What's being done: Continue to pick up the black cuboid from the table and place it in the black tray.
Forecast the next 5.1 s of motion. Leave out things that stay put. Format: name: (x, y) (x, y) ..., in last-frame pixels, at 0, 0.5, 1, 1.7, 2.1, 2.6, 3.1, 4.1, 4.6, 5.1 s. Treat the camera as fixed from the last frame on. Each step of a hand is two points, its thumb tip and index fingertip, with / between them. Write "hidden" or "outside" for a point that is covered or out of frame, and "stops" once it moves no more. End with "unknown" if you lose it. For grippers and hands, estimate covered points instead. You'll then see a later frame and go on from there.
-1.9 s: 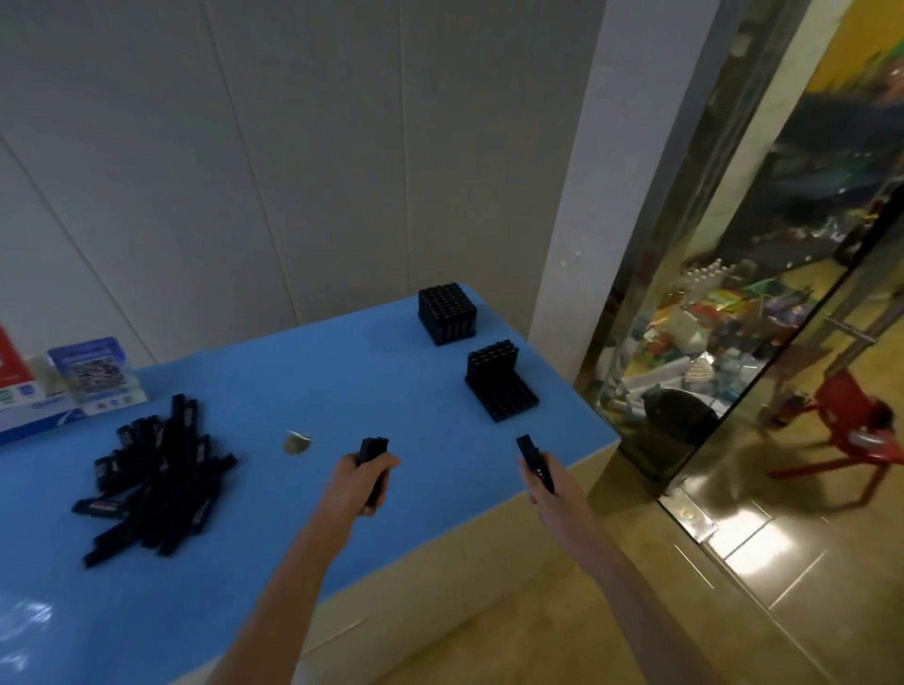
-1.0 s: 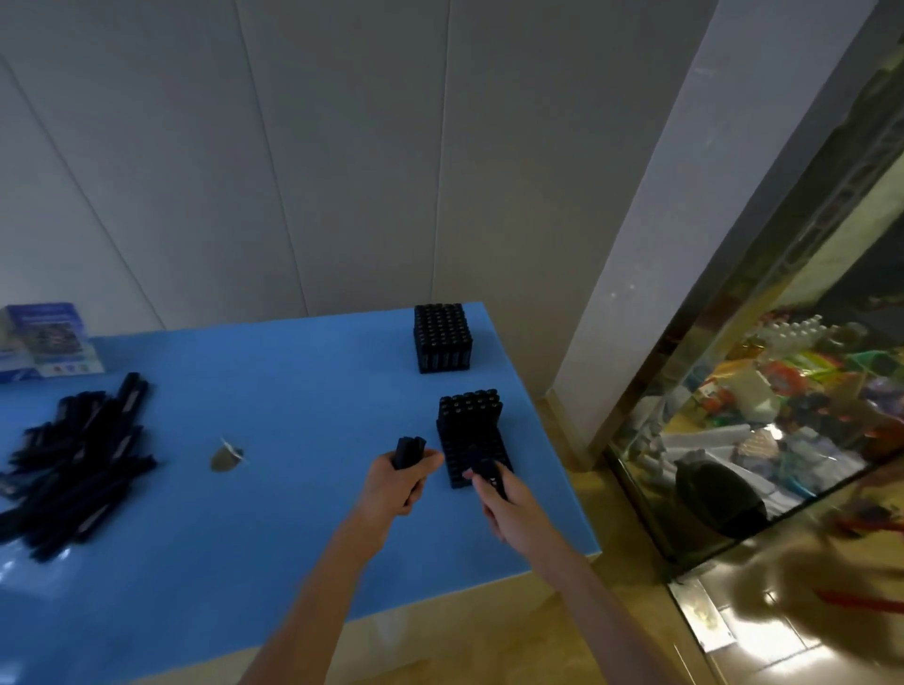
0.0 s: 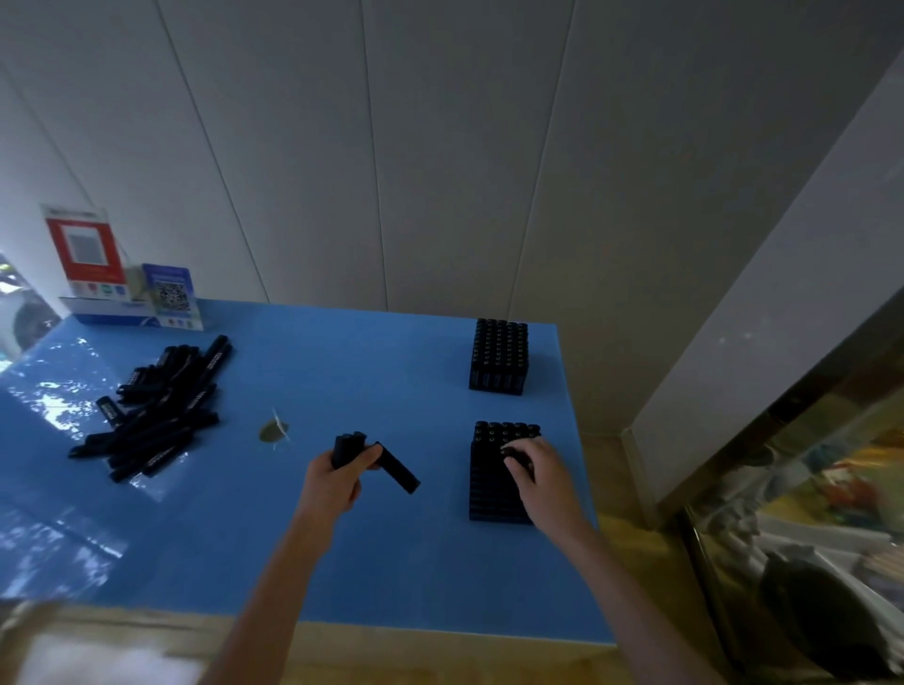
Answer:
bunch of black cuboids: (347, 451) (339, 451) (343, 446) (370, 443) (408, 450) (395, 454) (379, 451) (428, 449) (438, 449) (394, 442)
black cuboid: (517, 459) (495, 453) (488, 456) hidden hidden hidden hidden hidden hidden hidden
black cuboid: (397, 469) (388, 467) (392, 462) (422, 445) (463, 449) (505, 444) (502, 451) hidden hidden hidden
black cuboid: hidden hidden hidden hidden hidden hidden hidden (463, 451) (474, 456) (519, 447)
left hand: (375, 448)/(374, 462) (365, 450)/(365, 457) (368, 445)/(367, 449) (394, 451)/(396, 448) (431, 457)/(434, 453) (413, 457)/(413, 460) (396, 447)/(395, 444) (454, 454)/(451, 455) (456, 449)/(456, 460) (409, 445)/(408, 441)
right hand: (507, 456)/(503, 453) (492, 458)/(490, 449) (484, 458)/(481, 451) (482, 453)/(477, 449) (475, 459)/(470, 436) (502, 442)/(499, 436) (500, 449)/(498, 439) (481, 443)/(479, 445) (501, 444)/(499, 438) (520, 445)/(516, 438)

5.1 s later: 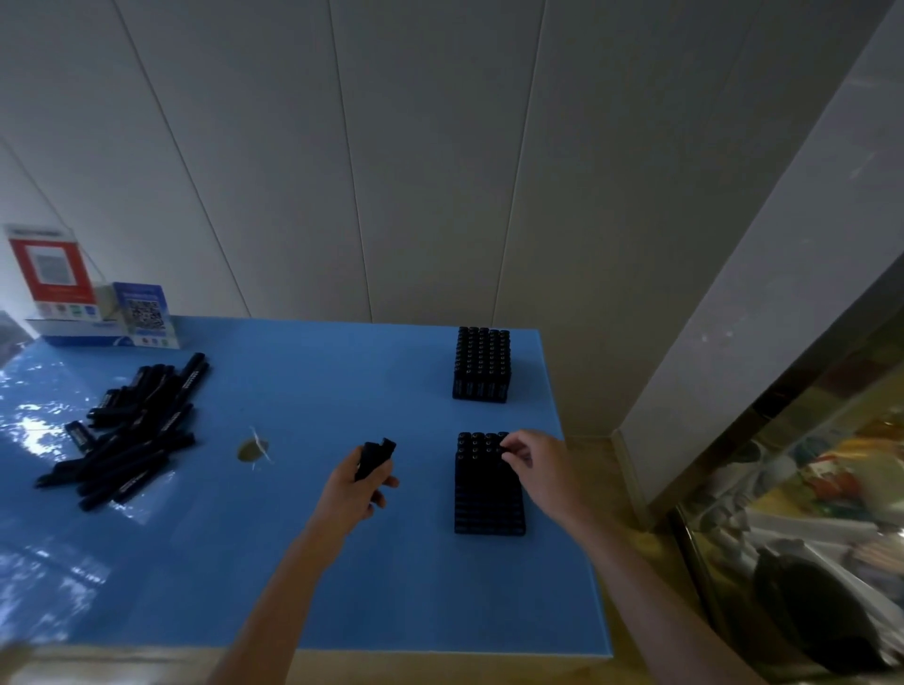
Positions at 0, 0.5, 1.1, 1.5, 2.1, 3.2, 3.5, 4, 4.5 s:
bunch of black cuboids: (374, 458) (366, 461) (409, 457) (434, 460) (387, 447) (416, 464) (445, 464) (458, 463) (508, 465)
black cuboid: hidden hidden (436, 457) (464, 466) (515, 455) hidden hidden hidden hidden
left hand: (390, 460)/(390, 456) (379, 463)/(379, 459) (425, 464)/(430, 460) (449, 462)/(456, 469) (397, 449)/(400, 458) (425, 455)/(424, 461) (432, 455)/(431, 451) (423, 462)/(426, 460) (406, 458)/(406, 443)
right hand: (503, 455)/(499, 448) (496, 465)/(492, 461) (488, 454)/(480, 440) (477, 468)/(473, 449) (516, 455)/(512, 446) (502, 454)/(498, 445) (465, 461)/(463, 451) (474, 457)/(474, 449) (506, 469)/(507, 462)

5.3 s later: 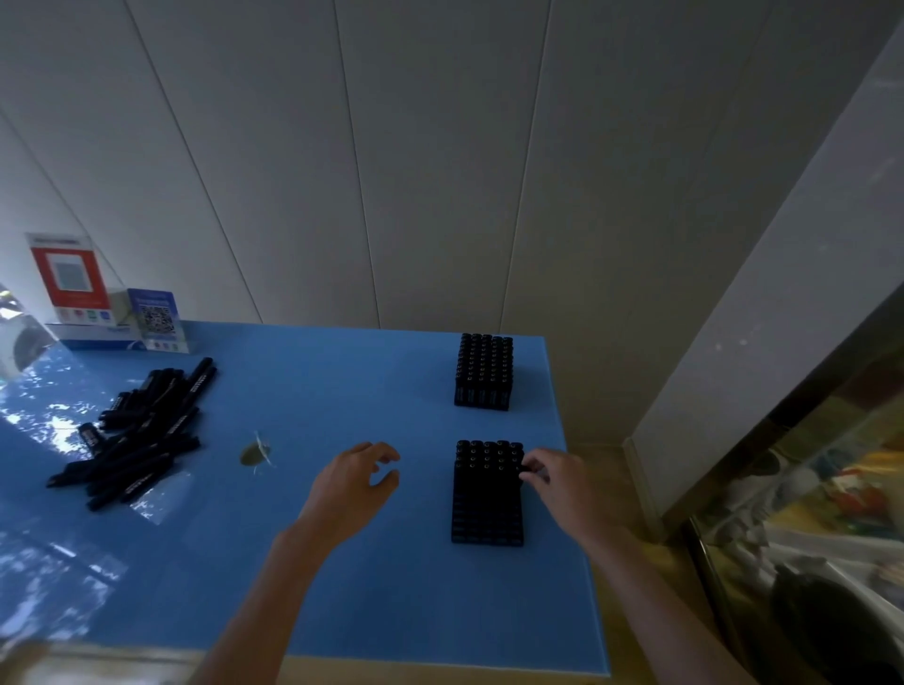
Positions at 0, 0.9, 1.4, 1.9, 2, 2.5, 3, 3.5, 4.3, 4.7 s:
bunch of black cuboids: hidden hidden hidden hidden hidden hidden (97, 444) (79, 425) (70, 401) (16, 392)
left hand: (395, 470)/(399, 458) (326, 480)/(329, 458) (71, 579)/(82, 548) outside outside outside/(9, 462) (79, 451)/(104, 429) (72, 430)/(68, 435) (79, 406)/(52, 418) (32, 393)/(27, 398)
right hand: (522, 476)/(524, 472) (408, 453)/(407, 439) (209, 521)/(216, 500) (91, 533)/(106, 516) (93, 517)/(107, 501) (124, 421)/(131, 417) (164, 408)/(168, 407) (174, 406)/(179, 405) (181, 414)/(190, 418) (181, 409)/(182, 415)

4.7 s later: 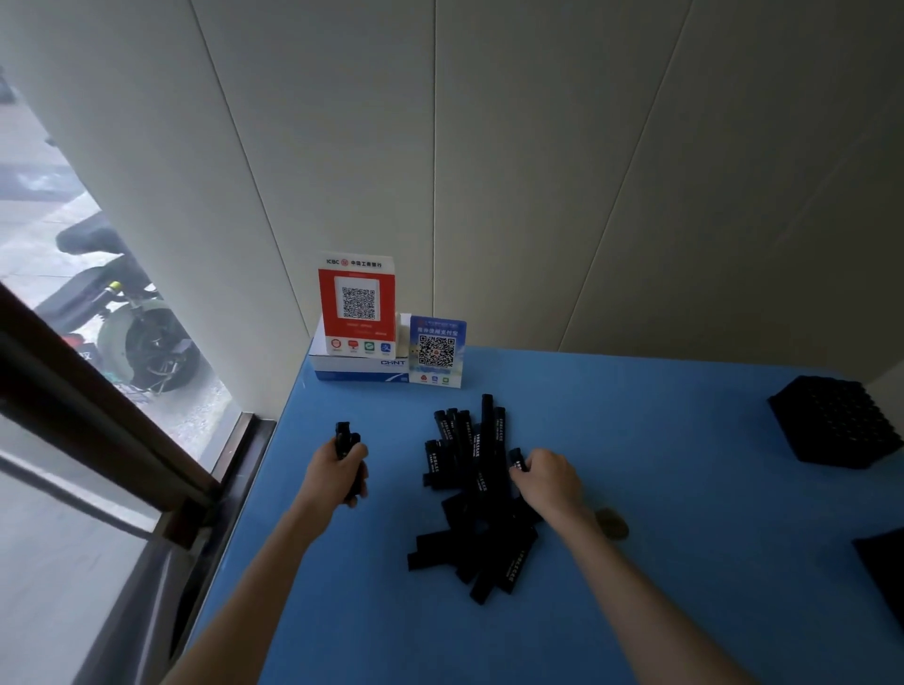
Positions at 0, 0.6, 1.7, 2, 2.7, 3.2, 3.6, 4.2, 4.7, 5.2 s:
bunch of black cuboids: (347, 452) (352, 463) (704, 608) outside outside outside outside outside (895, 593) (874, 598)
black cuboid: (518, 463) (547, 455) outside outside outside outside outside outside outside outside
left hand: (363, 453)/(360, 460) (373, 465)/(367, 468) (744, 631)/(723, 636) outside outside outside outside outside outside outside/(891, 591)
right hand: (512, 467)/(533, 479) (535, 457)/(548, 469) outside outside outside outside outside outside outside outside

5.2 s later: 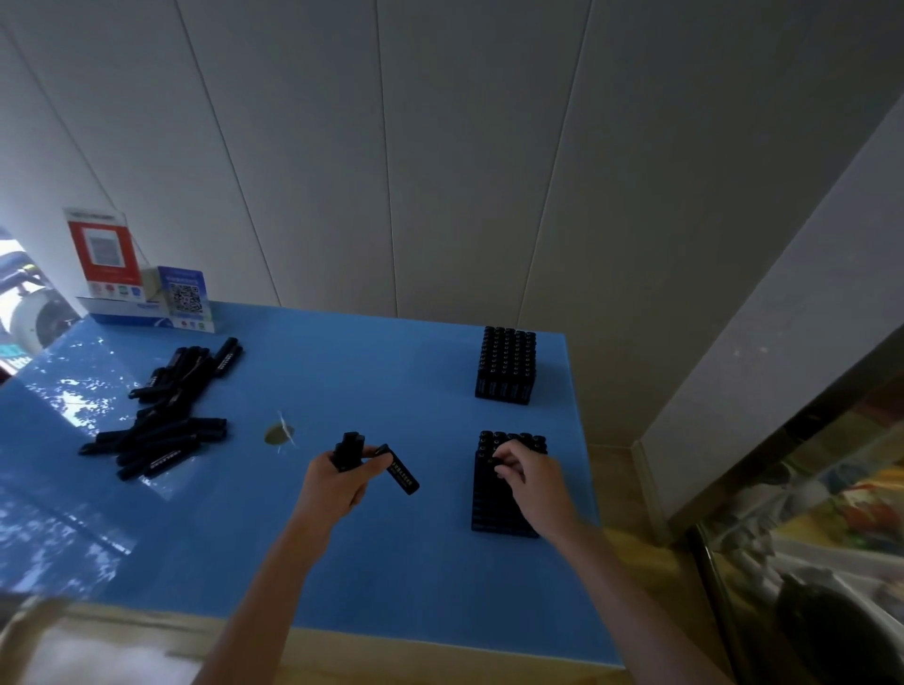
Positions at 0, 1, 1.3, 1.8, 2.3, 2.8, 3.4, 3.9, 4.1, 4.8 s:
bunch of black cuboids: (347, 452) (394, 449) (424, 447) (397, 447) (384, 443) (382, 449) (377, 455) (390, 459) (409, 458) (429, 446)
black cuboid: (398, 469) (442, 470) (468, 472) (513, 468) (511, 466) (504, 470) (506, 469) (509, 466) hidden hidden
black cuboid: hidden hidden hidden hidden (405, 438) (404, 446) (398, 453) (417, 461) (444, 463) (472, 468)
left hand: (386, 455)/(382, 454) (433, 456)/(430, 454) (465, 456)/(460, 457) (412, 448)/(415, 451) (400, 441)/(402, 449) (398, 448)/(400, 452) (393, 459)/(396, 461) (411, 468)/(414, 472) (434, 466)/(437, 473) (466, 459)/(461, 454)
right hand: (499, 467)/(493, 463) (478, 462)/(473, 445) (466, 472)/(465, 461) (515, 453)/(517, 451) (509, 467)/(510, 470) (496, 474)/(500, 463) (501, 474)/(503, 470) (505, 464)/(503, 458) (495, 457)/(493, 445) (486, 476)/(487, 465)

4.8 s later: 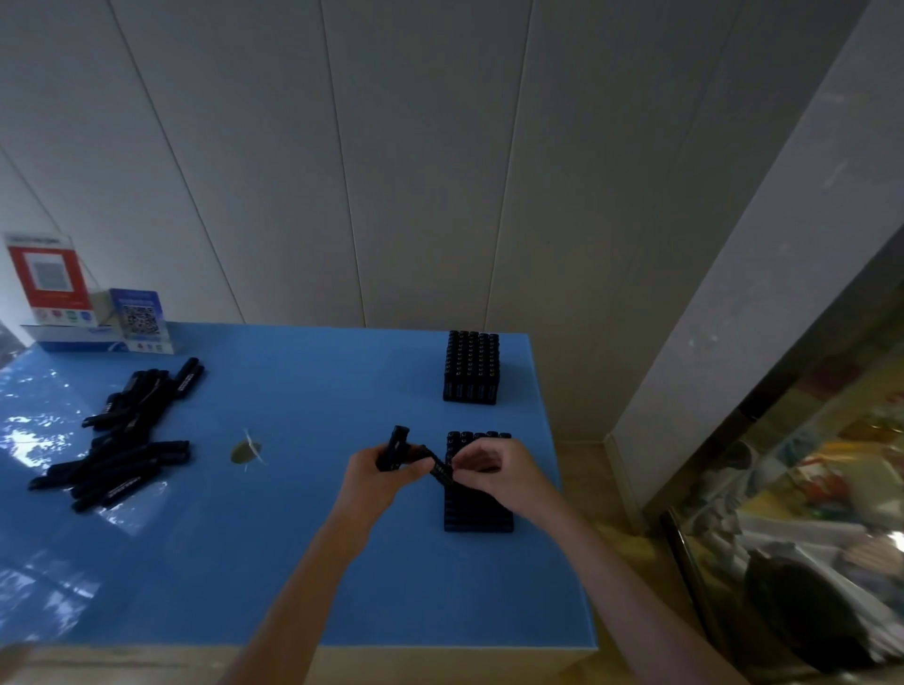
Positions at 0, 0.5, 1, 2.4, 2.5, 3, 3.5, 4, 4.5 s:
bunch of black cuboids: (394, 449) (405, 449) (384, 450) (419, 456) (414, 453) (387, 448) (386, 454) (425, 445) (460, 445)
black cuboid: (438, 468) (441, 466) (486, 463) hidden hidden hidden hidden hidden hidden
black cuboid: hidden hidden hidden (443, 462) (448, 462) (504, 463) (501, 469) hidden hidden
left hand: (431, 459)/(426, 455) (444, 470)/(431, 462) (393, 462)/(395, 461) (434, 457)/(437, 464) (427, 453)/(432, 463) (384, 441)/(403, 448) (388, 448)/(400, 449) (426, 456)/(430, 446) (453, 454)/(463, 450)
right hand: (452, 474)/(453, 463) (442, 461)/(438, 451) (489, 455)/(482, 448) (461, 446)/(459, 442) (470, 444)/(468, 439) (507, 456)/(504, 450) (496, 471)/(493, 468) (484, 439)/(478, 430) (472, 449)/(464, 427)

